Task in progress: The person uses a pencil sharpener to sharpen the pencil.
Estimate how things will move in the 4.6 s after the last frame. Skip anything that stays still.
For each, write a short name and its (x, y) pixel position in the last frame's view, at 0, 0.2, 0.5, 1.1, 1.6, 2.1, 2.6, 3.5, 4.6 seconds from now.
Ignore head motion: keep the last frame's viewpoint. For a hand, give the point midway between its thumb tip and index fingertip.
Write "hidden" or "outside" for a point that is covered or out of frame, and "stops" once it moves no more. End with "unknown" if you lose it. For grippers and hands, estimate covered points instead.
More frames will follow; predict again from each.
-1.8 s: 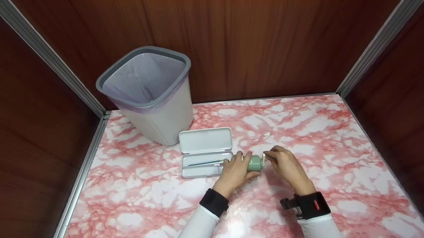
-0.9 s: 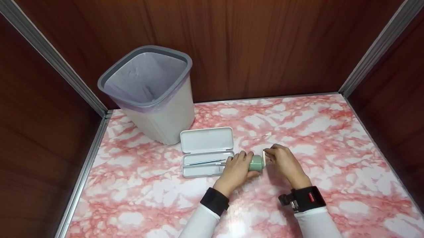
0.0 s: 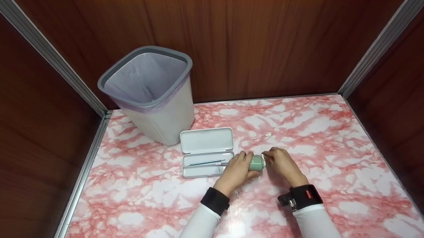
right hand: (267, 154) (267, 159) (267, 165) (268, 172) (270, 175) (272, 176) (272, 172) (273, 169) (271, 162)

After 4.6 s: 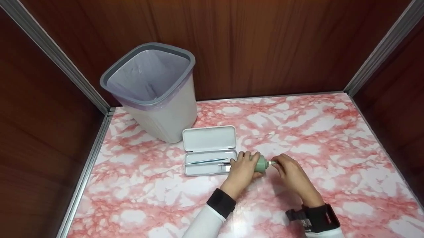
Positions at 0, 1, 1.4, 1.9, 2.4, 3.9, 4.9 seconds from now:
right hand: (274, 161) (274, 152) (272, 150) (270, 152) (270, 159) (276, 170) (274, 151)

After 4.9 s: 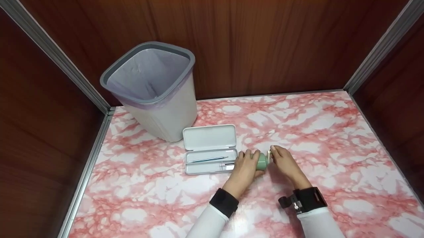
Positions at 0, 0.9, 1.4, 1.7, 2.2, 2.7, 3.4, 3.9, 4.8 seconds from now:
right hand: (274, 149) (272, 147) (270, 151) (269, 155) (272, 162) (277, 169) (277, 164) (276, 158) (273, 147)

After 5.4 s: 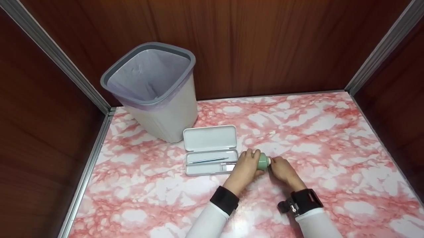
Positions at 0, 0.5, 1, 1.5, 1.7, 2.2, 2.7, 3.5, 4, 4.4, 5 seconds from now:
right hand: (271, 160) (274, 166) (276, 168) (276, 155) (276, 151) (271, 147) (271, 152) (276, 169) (278, 165) (276, 153) (272, 147)

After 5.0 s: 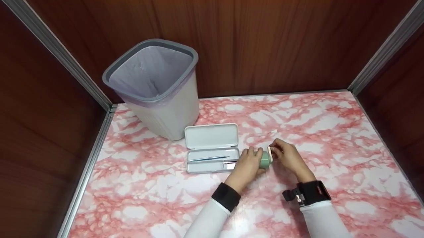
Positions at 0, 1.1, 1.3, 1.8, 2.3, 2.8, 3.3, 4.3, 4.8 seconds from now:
right hand: (274, 146) (274, 164) (274, 165) (278, 167) (280, 163) (280, 161) (278, 152) (273, 145) (274, 153)

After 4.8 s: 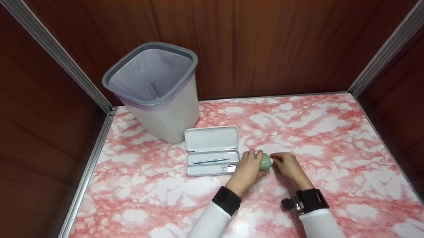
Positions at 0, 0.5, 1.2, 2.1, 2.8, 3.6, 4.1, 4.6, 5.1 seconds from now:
dark pencil: (233, 165) (233, 165) (233, 164) (233, 165) (233, 165) (231, 164) (227, 164) (241, 163) (242, 163)
left hand: (267, 160) (267, 160) (267, 161) (267, 160) (267, 161) (266, 160) (259, 157) (247, 159) (248, 162)
right hand: (274, 155) (276, 167) (279, 167) (277, 149) (274, 155) (275, 159) (269, 148) (252, 161) (253, 161)

